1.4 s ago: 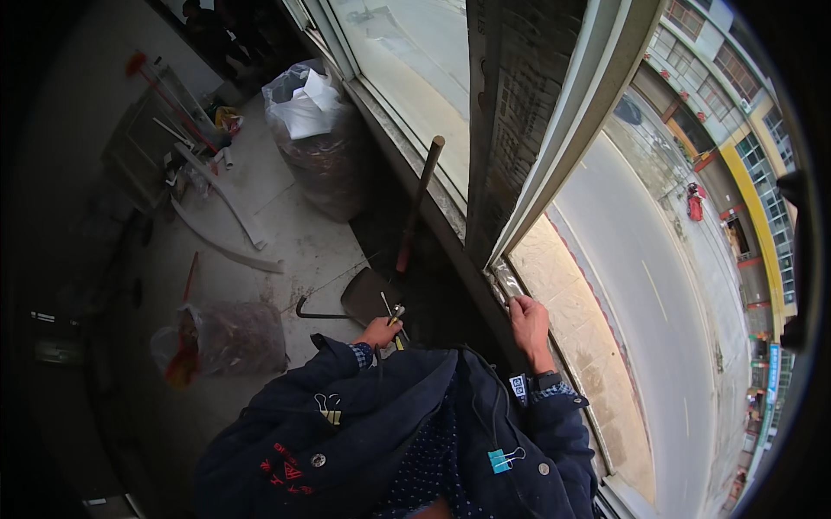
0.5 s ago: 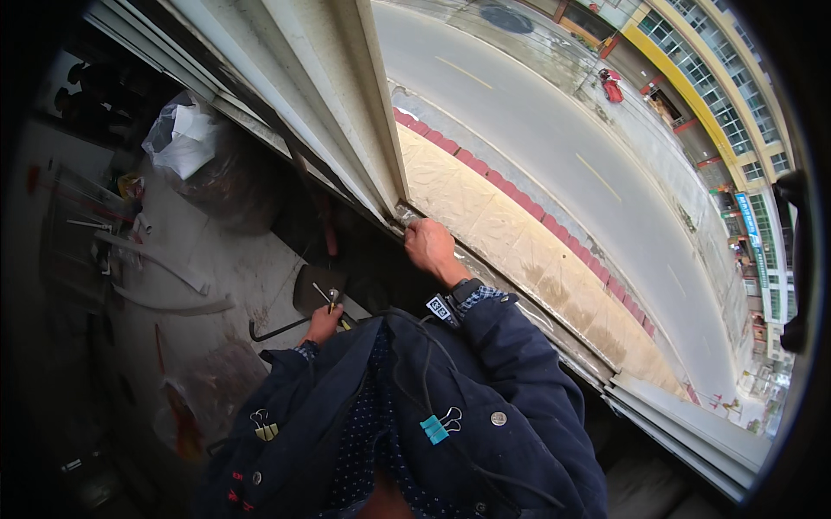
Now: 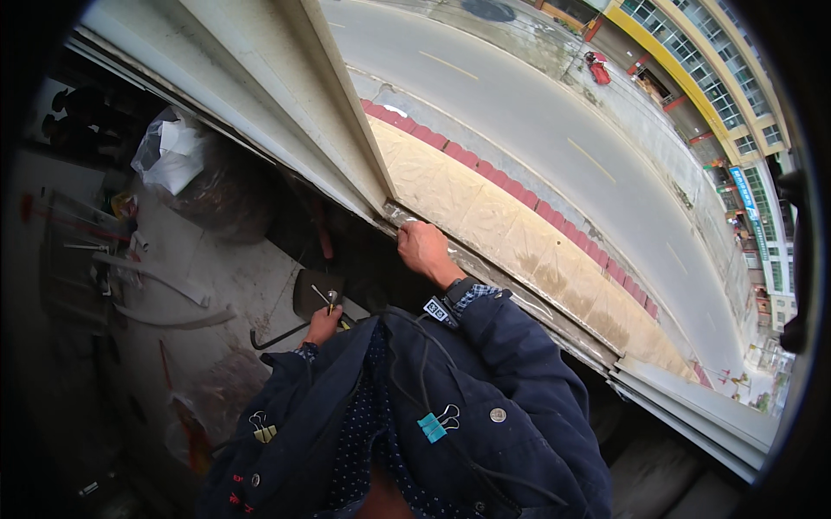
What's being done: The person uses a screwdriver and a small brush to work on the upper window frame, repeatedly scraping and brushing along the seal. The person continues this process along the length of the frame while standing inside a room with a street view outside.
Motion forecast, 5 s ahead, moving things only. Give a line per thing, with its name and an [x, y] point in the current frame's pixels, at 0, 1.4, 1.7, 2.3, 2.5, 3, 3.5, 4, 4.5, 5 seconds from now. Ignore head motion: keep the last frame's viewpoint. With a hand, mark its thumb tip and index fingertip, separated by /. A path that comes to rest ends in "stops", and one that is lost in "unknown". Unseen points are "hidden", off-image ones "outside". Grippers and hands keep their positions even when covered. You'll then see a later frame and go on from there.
small thin brush: [393, 224] [389, 226] [399, 246] [579, 333] [578, 339] [520, 288] [520, 294] [492, 277] [519, 288] [507, 288]
bunch of tools with yellow-black screwdriver: [331, 305] [327, 306] [334, 298] [359, 282] [366, 280] [364, 281] [365, 279] [369, 272] stops
left hand: [341, 307]/[334, 316] [336, 306]/[331, 318] [342, 299]/[337, 312] [368, 285]/[360, 297] [374, 282]/[366, 295] [374, 281]/[364, 293] [374, 280]/[366, 289] [376, 273]/[369, 284] stops
right hand: [402, 232]/[405, 239] [399, 237]/[403, 243] [419, 256]/[421, 261] [589, 345]/[585, 346] [589, 348]/[586, 351] [528, 298]/[526, 302] [532, 300]/[532, 302] [502, 282]/[503, 287] [525, 300]/[528, 307] [514, 302]/[516, 308]

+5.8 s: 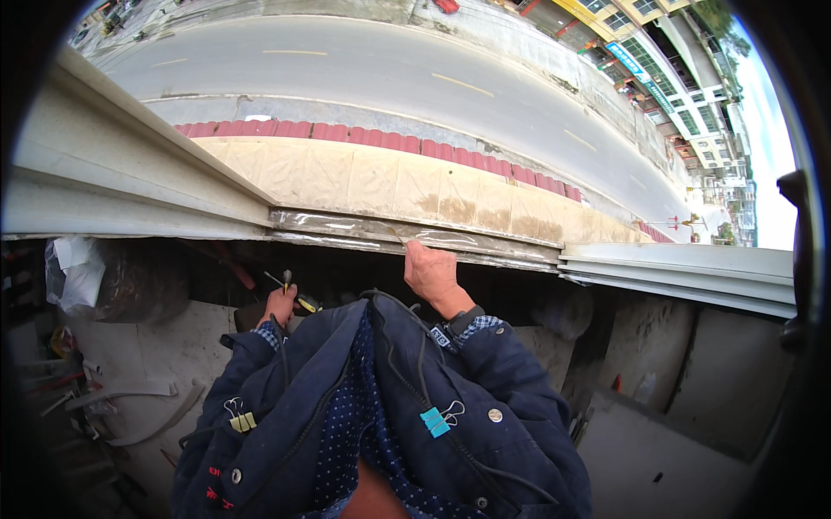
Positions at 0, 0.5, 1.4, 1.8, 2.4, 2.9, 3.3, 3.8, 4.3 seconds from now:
small thin brush: [399, 239] [401, 236] [335, 224] [290, 218] [298, 222] [306, 242] [361, 229] [302, 217] [290, 218]
bunch of tools with yellow-black screwdriver: [288, 287] [288, 287] [283, 297] [272, 310] [275, 306] [269, 315] [273, 312] [269, 318] [268, 317]
left hand: [294, 284]/[294, 297] [294, 285]/[295, 298] [287, 291]/[291, 306] [279, 305]/[284, 317] [281, 300]/[287, 315] [275, 311]/[282, 323] [279, 307]/[285, 320] [275, 313]/[283, 326] [273, 312]/[283, 329]
right hand: [411, 252]/[415, 257] [412, 242]/[417, 246] [348, 225]/[350, 229] [302, 219]/[306, 225] [311, 220]/[315, 226] [326, 250]/[333, 250] [374, 227]/[377, 232] [315, 217]/[317, 223] [301, 218]/[303, 225]

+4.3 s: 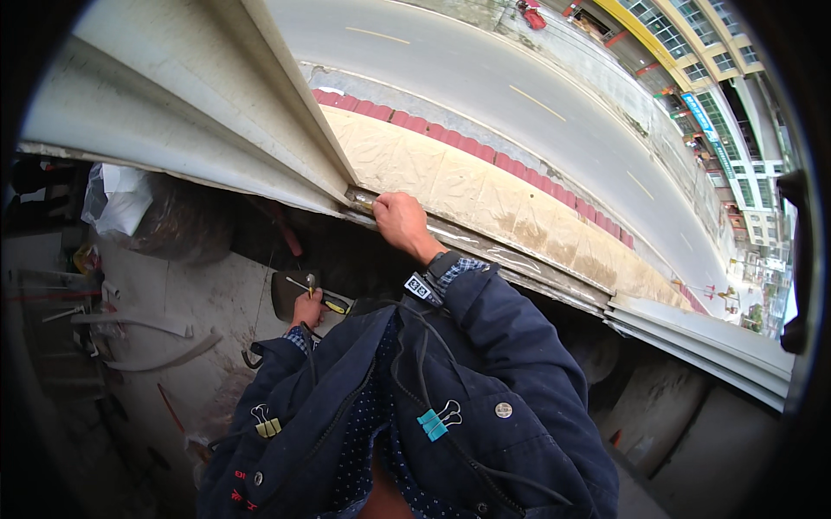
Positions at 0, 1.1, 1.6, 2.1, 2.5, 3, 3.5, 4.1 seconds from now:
small thin brush: [365, 201] [429, 226] [368, 198] [377, 206] [374, 224] [396, 207] [369, 199] [374, 200]
right hand: [378, 204]/[377, 211] [441, 228]/[442, 234] [380, 201]/[385, 210] [388, 210]/[390, 217] [387, 235]/[391, 239] [408, 212]/[413, 219] [385, 209]/[388, 211] [395, 212]/[397, 211]

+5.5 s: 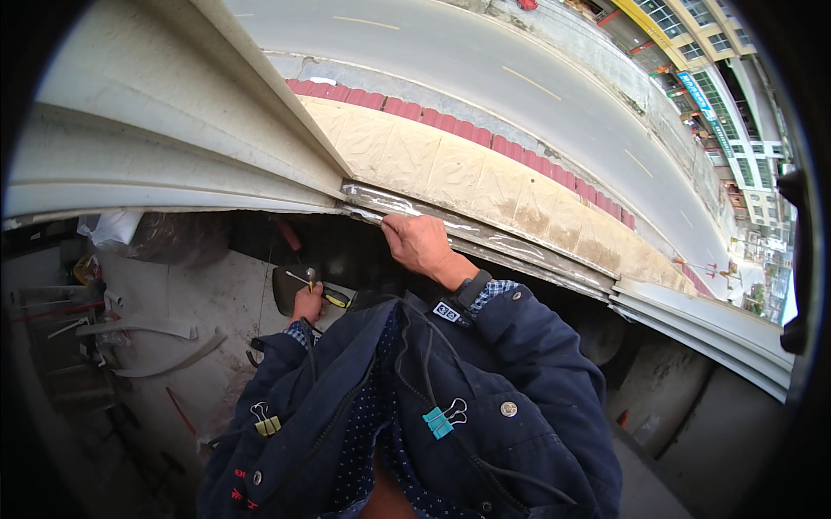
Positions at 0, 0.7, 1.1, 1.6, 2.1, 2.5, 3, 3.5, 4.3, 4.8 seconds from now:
small thin brush: [369, 219] [365, 191] [373, 193] [374, 196] [360, 194] [372, 197] [371, 230] [508, 247] [505, 243] [502, 242]
right hand: [385, 227]/[388, 228] [380, 198]/[386, 202] [395, 199]/[399, 200] [391, 203]/[394, 210] [375, 196]/[370, 201] [385, 201]/[385, 209] [390, 238]/[394, 240] [520, 252]/[519, 256] [518, 249]/[518, 253] [518, 245]/[518, 248]

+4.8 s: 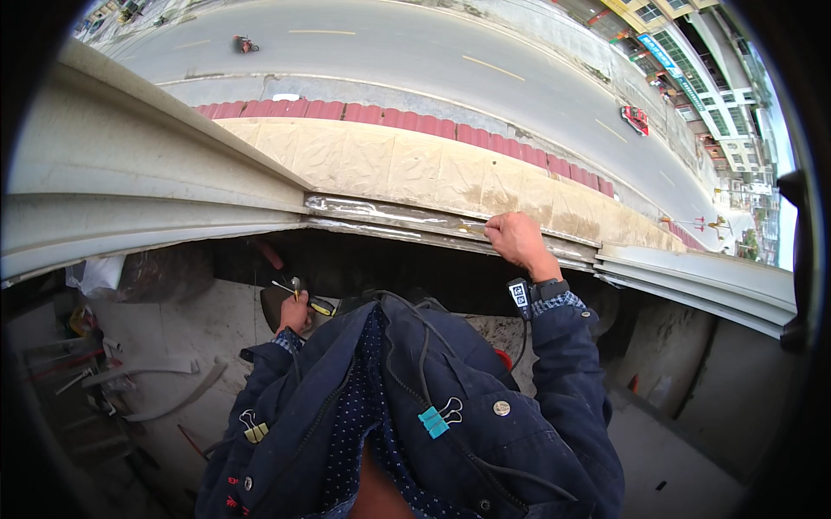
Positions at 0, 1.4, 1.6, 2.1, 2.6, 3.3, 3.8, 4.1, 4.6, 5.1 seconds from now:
small thin brush: [473, 228] [405, 214] [415, 211] [394, 215] [333, 202] [336, 218] [359, 224] [350, 208] [357, 207] [574, 252]
bunch of tools with yellow-black screwdriver: [296, 293] [300, 289] [300, 290] [300, 290] [298, 296] [298, 292] [296, 295] [297, 293] [292, 287] [303, 266]
left hand: [304, 289]/[308, 300] [307, 286]/[311, 296] [307, 286]/[310, 297] [307, 286]/[311, 299] [305, 291]/[309, 304] [304, 288]/[309, 301] [303, 291]/[307, 303] [303, 289]/[307, 301] [301, 281]/[303, 294] [311, 265]/[309, 279]
right hand: [489, 229]/[490, 232] [421, 218]/[424, 221] [431, 217]/[433, 220] [406, 217]/[410, 223] [348, 206]/[351, 212] [348, 222]/[352, 225] [375, 228]/[382, 233] [362, 213]/[369, 218] [371, 213]/[372, 217] [576, 264]/[572, 266]

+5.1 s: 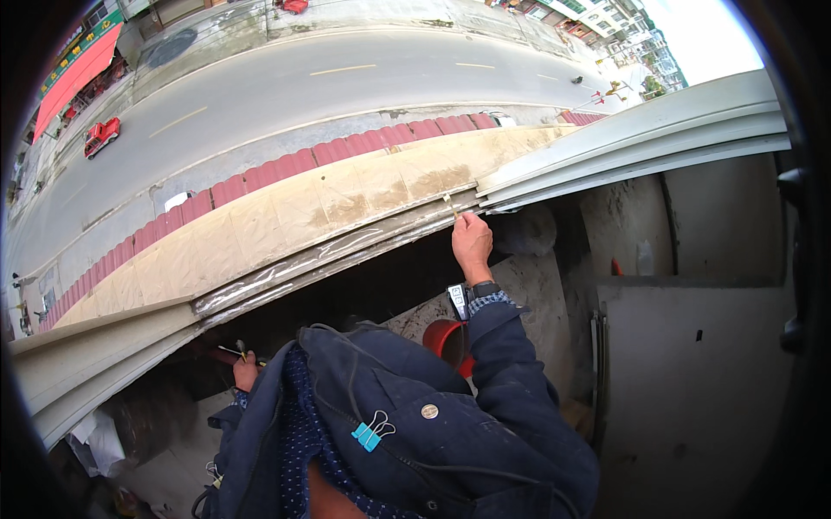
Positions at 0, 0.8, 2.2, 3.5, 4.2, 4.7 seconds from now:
small thin brush: [452, 206] [474, 221] [467, 222] [448, 228] [460, 223] [465, 219]
left hand: [248, 350]/[255, 362] [253, 344]/[253, 352] [250, 342]/[255, 354] [249, 341]/[254, 351] stops
right hand: [460, 216]/[459, 220] [473, 233]/[474, 227] [460, 229]/[466, 221] [441, 231]/[434, 235] [449, 228]/[444, 229] [455, 223]/[448, 223]

